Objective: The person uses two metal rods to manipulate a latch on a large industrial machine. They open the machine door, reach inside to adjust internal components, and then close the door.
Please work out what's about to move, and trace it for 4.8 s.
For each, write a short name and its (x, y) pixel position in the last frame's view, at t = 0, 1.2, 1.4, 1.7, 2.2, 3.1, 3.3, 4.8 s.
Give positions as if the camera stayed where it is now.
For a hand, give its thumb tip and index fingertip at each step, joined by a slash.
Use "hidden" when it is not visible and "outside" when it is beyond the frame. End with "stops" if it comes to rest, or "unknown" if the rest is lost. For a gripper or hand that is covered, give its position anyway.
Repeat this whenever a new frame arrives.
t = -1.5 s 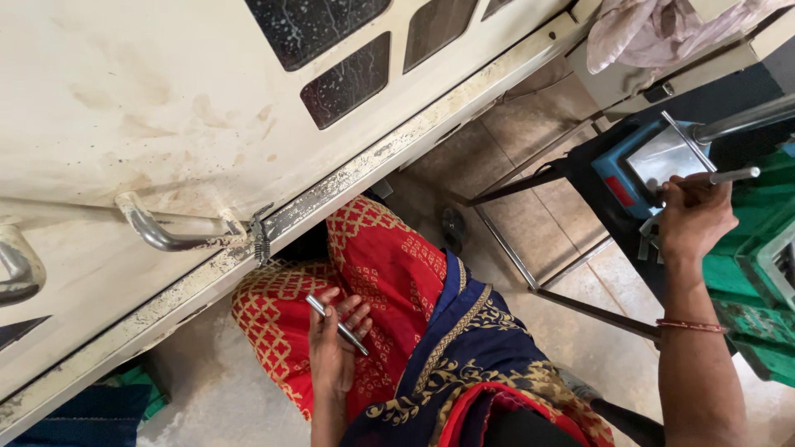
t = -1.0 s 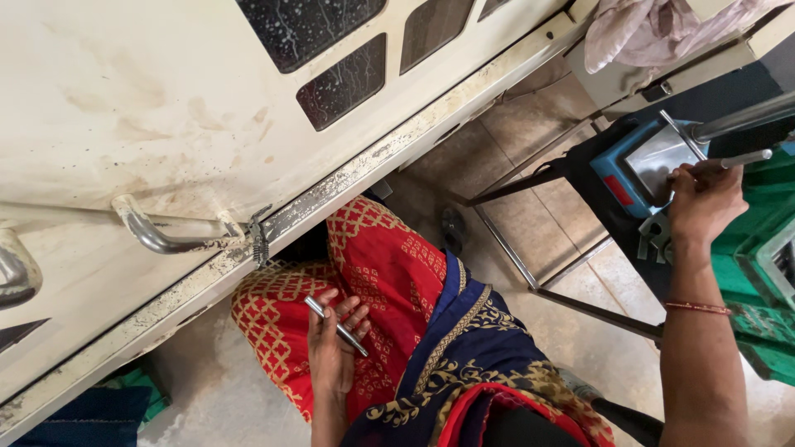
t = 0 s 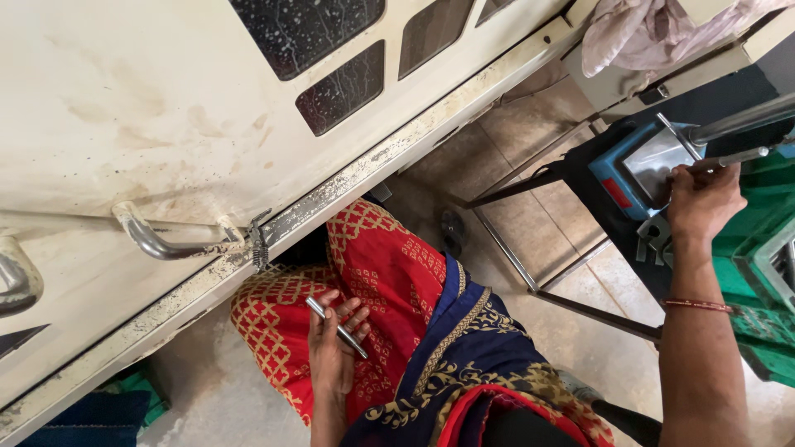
shiny machined steel rod: (718, 163) (720, 162) (720, 162) (720, 162) (629, 192) (668, 186) (698, 177) (719, 158)
right hand: (679, 174)/(699, 173) (681, 178)/(700, 172) (681, 176)/(701, 171) (678, 175)/(692, 170) (630, 201)/(638, 197) (654, 180)/(660, 182) (682, 177)/(691, 185) (675, 171)/(689, 167)

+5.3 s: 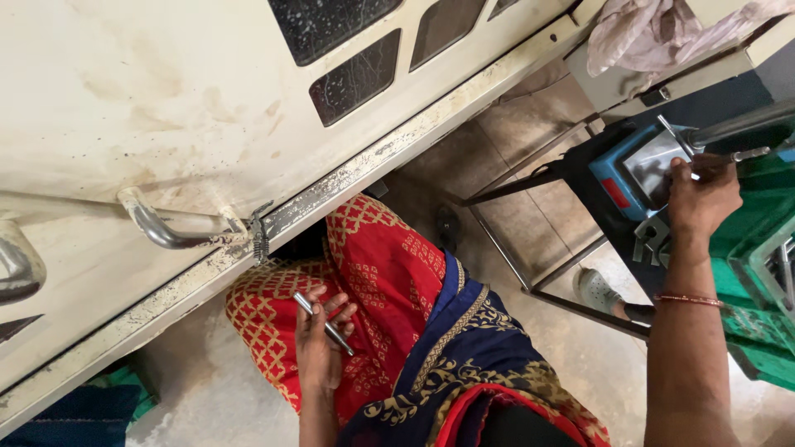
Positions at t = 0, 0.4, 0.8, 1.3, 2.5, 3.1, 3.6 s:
shiny machined steel rod: (323, 323) (332, 322) (327, 325) (363, 319) (555, 196) (760, 246) hidden
shiny machined steel rod: (720, 160) (584, 196) (546, 205) (371, 318) (559, 203) (769, 235) hidden
left hand: (314, 304)/(320, 289) (323, 304)/(329, 288) (312, 305)/(327, 287) (352, 296)/(366, 279) (284, 291)/(274, 266) (198, 274)/(152, 248) (242, 242)/(228, 219)
right hand: (681, 167)/(696, 164) (570, 201)/(569, 203) (532, 206)/(528, 209) (386, 306)/(369, 290) (552, 194)/(541, 196) (740, 223)/(728, 216) outside

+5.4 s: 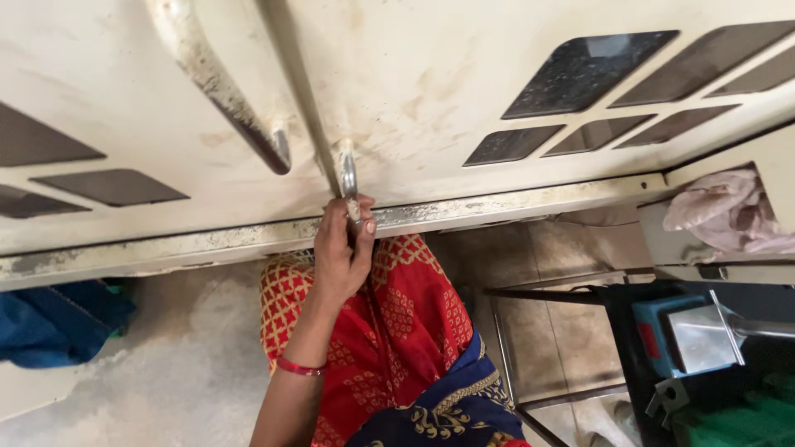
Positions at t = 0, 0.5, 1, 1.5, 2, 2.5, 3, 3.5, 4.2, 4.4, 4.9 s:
dull gray steel rod: hidden hidden hidden hidden hidden (371, 315) (363, 323) (348, 315) (392, 327) (257, 389) (185, 301)
dull gray steel rod: hidden hidden hidden hidden hidden (390, 318) (369, 314) (352, 303) (417, 314) (453, 335) (400, 211)
left hand: (369, 218)/(366, 203) (373, 219)/(367, 197) (375, 220)/(366, 194) (373, 220)/(363, 192) (372, 302)/(396, 306) (352, 294)/(373, 285) (346, 303)/(363, 293) (324, 295)/(341, 287) (395, 340)/(402, 313) (295, 384)/(314, 370) (76, 289)/(195, 138)

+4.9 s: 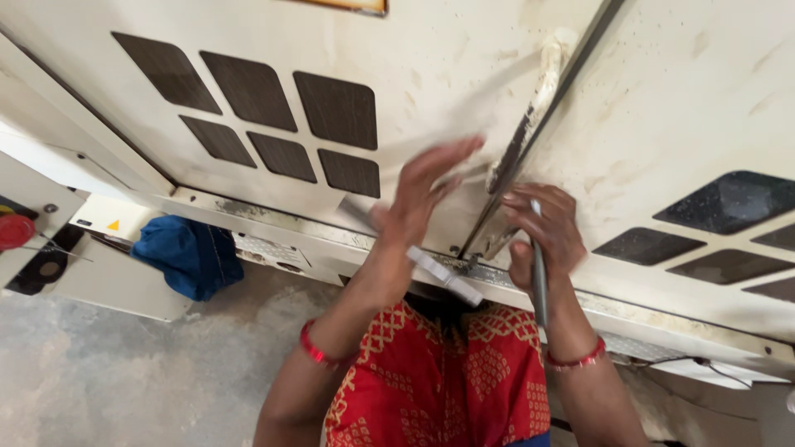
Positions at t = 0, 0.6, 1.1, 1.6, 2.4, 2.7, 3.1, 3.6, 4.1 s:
dull gray steel rod: (411, 252) (472, 209) stops
dull gray steel rod: (539, 267) (509, 268) (504, 261) (503, 259) (502, 262) (504, 268) stops
left hand: (379, 214)/(456, 160) (453, 199)/(546, 160) (461, 202)/(552, 181) (468, 203)/(540, 196) (469, 207)/(538, 206) (468, 210)/(540, 206) (468, 212)/(540, 206) (464, 211)/(538, 208) (468, 211)/(536, 211)
right hand: (513, 242)/(512, 227) (483, 238)/(502, 222) (480, 233)/(489, 225) (491, 230)/(498, 213) (499, 234)/(504, 206) (506, 239)/(520, 206) (512, 242)/(511, 209) (494, 245)/(514, 222) (509, 247)/(510, 211)

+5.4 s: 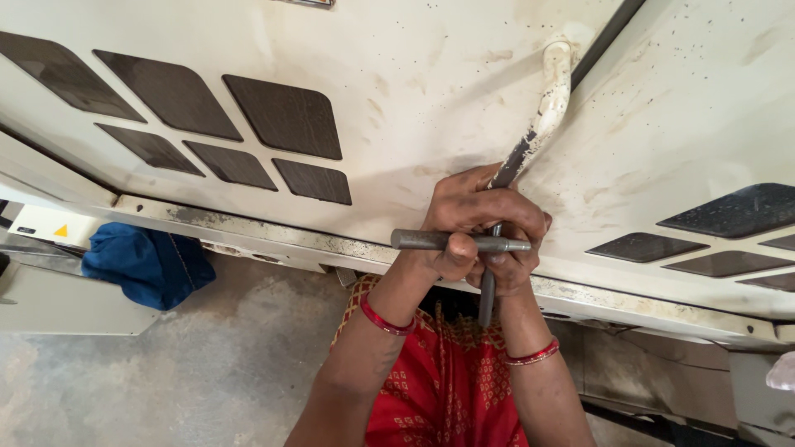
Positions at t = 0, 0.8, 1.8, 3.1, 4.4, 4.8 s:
right hand: (465, 247)/(482, 235) (496, 254)/(493, 211) (494, 252)/(490, 219) (494, 251)/(490, 214) (496, 254)/(490, 210) (498, 257)/(493, 211)

